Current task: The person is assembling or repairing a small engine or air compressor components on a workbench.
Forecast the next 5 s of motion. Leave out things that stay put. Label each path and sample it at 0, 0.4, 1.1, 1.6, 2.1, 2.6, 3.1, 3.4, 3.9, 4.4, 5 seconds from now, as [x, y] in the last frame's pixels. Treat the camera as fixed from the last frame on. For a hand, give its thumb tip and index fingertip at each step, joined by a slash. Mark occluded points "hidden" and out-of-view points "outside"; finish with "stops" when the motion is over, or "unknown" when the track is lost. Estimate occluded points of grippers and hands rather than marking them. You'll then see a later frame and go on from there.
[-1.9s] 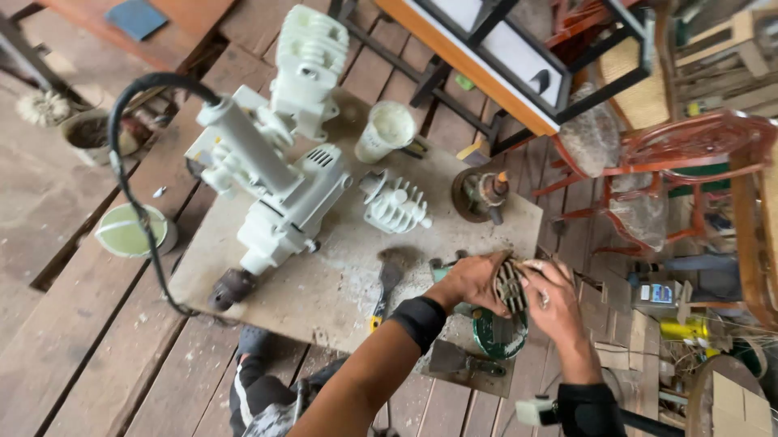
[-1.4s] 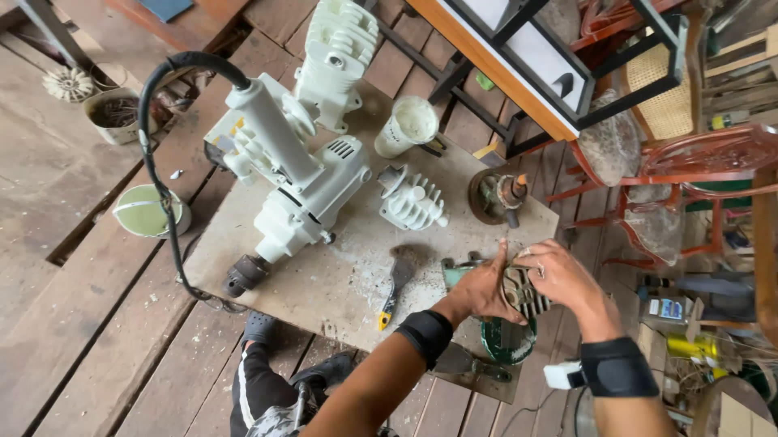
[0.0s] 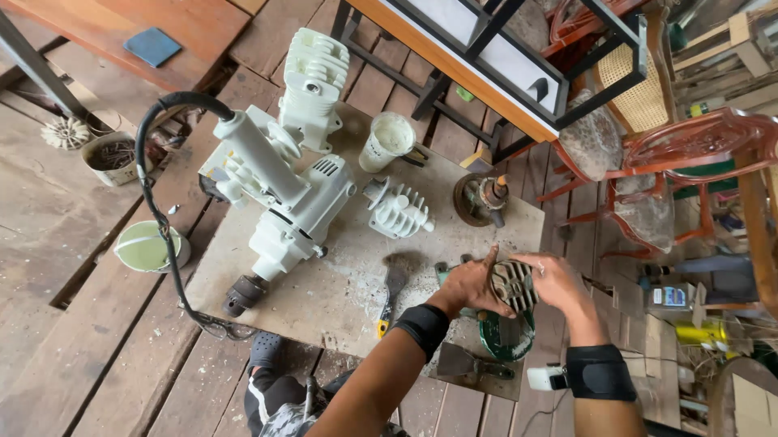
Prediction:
green compressor pump with dirty finned head: [503, 286] [506, 288] [508, 297] [511, 302] [511, 305] [512, 304] [510, 319] [509, 317] [507, 311] stops
small folded piece of sandpaper: [508, 259] [520, 269] [539, 285] [539, 292] [539, 299] [541, 325] [546, 329] [539, 317] [531, 297] stops
left hand: [510, 318]/[489, 241] [506, 317]/[503, 261] [509, 324]/[507, 272] [509, 330]/[509, 280] [512, 333]/[514, 262] [511, 322]/[514, 273] [500, 335]/[534, 292] [508, 330]/[535, 289] [500, 329]/[525, 285] [493, 328]/[522, 284] [497, 334]/[522, 282]
right hand: [535, 268]/[514, 254] [556, 302]/[541, 275] [544, 315]/[541, 285] [543, 317]/[547, 285] [534, 331]/[548, 299] [541, 332]/[549, 318] [540, 336]/[547, 321] [535, 328]/[541, 315] [527, 311]/[535, 303] [529, 304]/[535, 294] [533, 299]/[527, 293]

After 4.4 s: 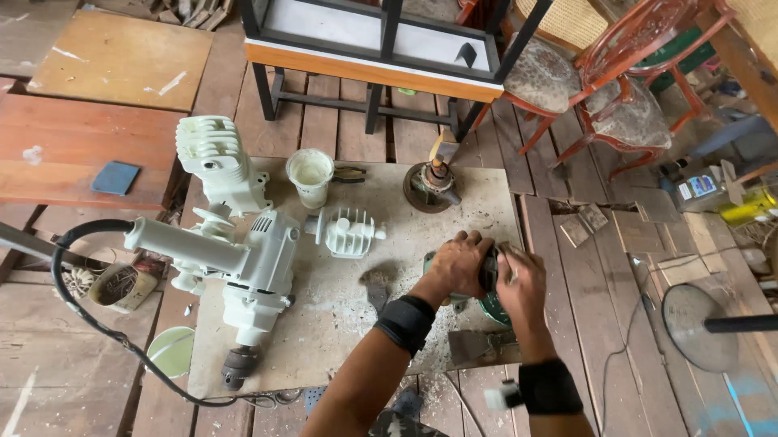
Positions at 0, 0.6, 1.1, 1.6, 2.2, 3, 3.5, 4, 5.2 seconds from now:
green compressor pump with dirty finned head: [484, 272] [488, 271] [489, 273] [485, 273] [482, 278] [481, 278] [482, 280] [478, 275] [457, 280]
small folded piece of sandpaper: [500, 252] [505, 248] [504, 252] [500, 247] [500, 248] [501, 273] [497, 264] [494, 255] [475, 247]
left hand: [481, 295]/[489, 241] [485, 299]/[487, 239] [487, 297]/[491, 240] [487, 294]/[489, 240] [489, 295]/[490, 242] [488, 297]/[484, 239] [486, 303]/[482, 241] [481, 295]/[482, 237] [471, 300]/[472, 245]
right hand: [500, 257]/[502, 245] [510, 248]/[507, 245] [510, 255]/[505, 252] [507, 256]/[502, 251] [502, 267]/[506, 254] [498, 289]/[501, 277] [495, 298]/[503, 283] [495, 259]/[500, 246] [471, 259]/[471, 239]

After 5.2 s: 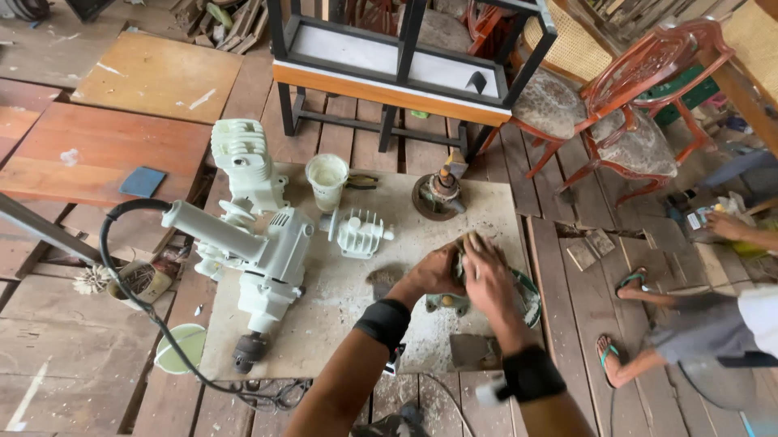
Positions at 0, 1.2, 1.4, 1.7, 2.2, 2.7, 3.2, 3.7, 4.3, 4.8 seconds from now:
green compressor pump with dirty finned head: [455, 276] [473, 267] [473, 267] [476, 271] [475, 276] [483, 271] stops
left hand: [466, 294]/[469, 243] [441, 263]/[434, 224] [452, 270]/[447, 234] [460, 277]/[453, 239] [466, 276]/[466, 246] [499, 284]/[454, 219] [493, 277]/[451, 220] [493, 280]/[453, 228] stops
right hand: [467, 253]/[468, 235] [498, 236]/[474, 233] [496, 241]/[473, 237] [495, 236]/[475, 237] [495, 242]/[472, 241] [482, 252]/[476, 243] [474, 248]/[475, 243] stops

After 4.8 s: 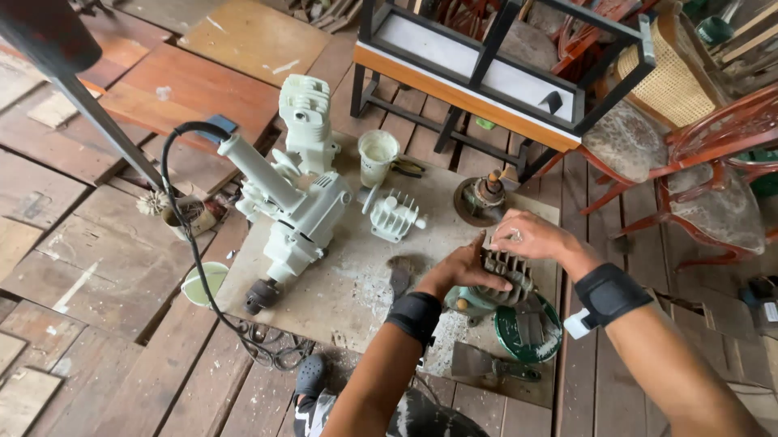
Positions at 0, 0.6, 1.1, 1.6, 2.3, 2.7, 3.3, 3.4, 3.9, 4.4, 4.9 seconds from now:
small folded piece of sandpaper: [489, 240] [488, 238] [495, 238] [508, 239] [529, 240] [509, 243] [511, 252] [510, 252] [508, 252] [556, 249] [523, 246]
left hand: [504, 291]/[477, 230] [507, 290]/[479, 232] [509, 284]/[478, 224] [509, 286]/[483, 229] [510, 277]/[501, 239] [508, 280]/[494, 247] [514, 285]/[498, 255] [516, 287]/[497, 258] [512, 288]/[496, 256] [507, 285]/[510, 248] [507, 286]/[505, 253]
right hand: [494, 250]/[495, 244] [495, 251]/[496, 246] [497, 248]/[499, 244] [499, 243]/[500, 239] [523, 244]/[527, 240] [511, 257]/[510, 248] [513, 254]/[511, 250] [514, 257]/[517, 253] [512, 253]/[510, 246] [548, 249]/[550, 248] [518, 263]/[519, 257]

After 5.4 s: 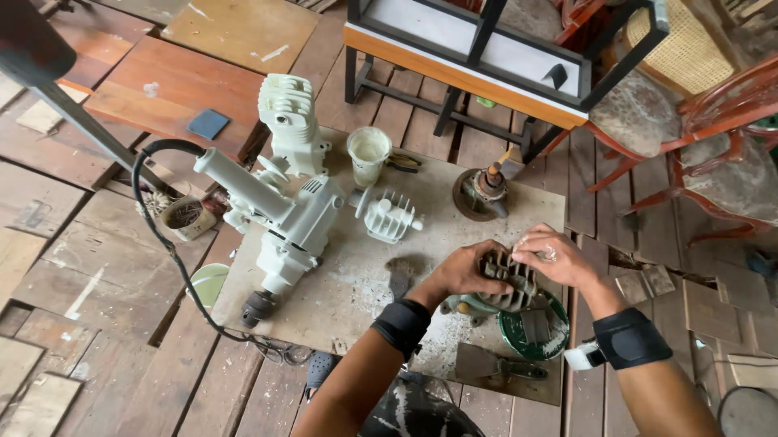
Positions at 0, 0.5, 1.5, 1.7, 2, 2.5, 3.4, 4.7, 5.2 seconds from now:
small folded piece of sandpaper: [513, 251] [516, 251] [525, 262] [527, 258] [523, 263] [530, 257] [566, 262] [545, 273] [535, 287]
right hand: [516, 262]/[516, 256] [517, 262]/[516, 256] [525, 278]/[527, 273] [525, 276]/[524, 267] [525, 267]/[525, 262] [531, 271]/[531, 264] [557, 266]/[556, 261] [539, 277]/[536, 275] [543, 295]/[537, 282]

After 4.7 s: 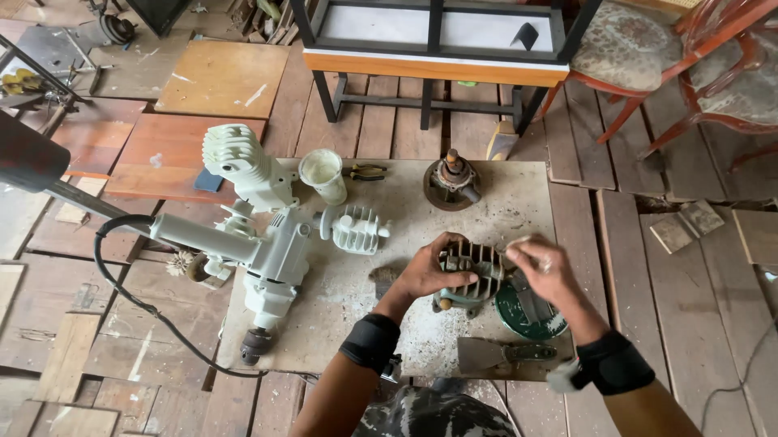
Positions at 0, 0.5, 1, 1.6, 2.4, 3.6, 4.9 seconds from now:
green compressor pump with dirty finned head: [467, 274] [468, 276] [458, 279] [465, 274] [469, 275] [447, 270] [493, 291]
small folded piece of sandpaper: [515, 245] [501, 262] [492, 278] [487, 272] [486, 262] [452, 266] [508, 314]
left hand: [472, 281]/[467, 247] [471, 284]/[463, 248] [462, 279]/[460, 246] [459, 305]/[464, 238] [467, 307]/[468, 242] [436, 269]/[441, 250] [514, 284]/[522, 258]
right hand: [510, 250]/[509, 248] [509, 269]/[503, 257] [485, 302]/[487, 282] [489, 308]/[480, 287] [492, 291]/[483, 272] [461, 296]/[448, 281] [505, 327]/[511, 316]

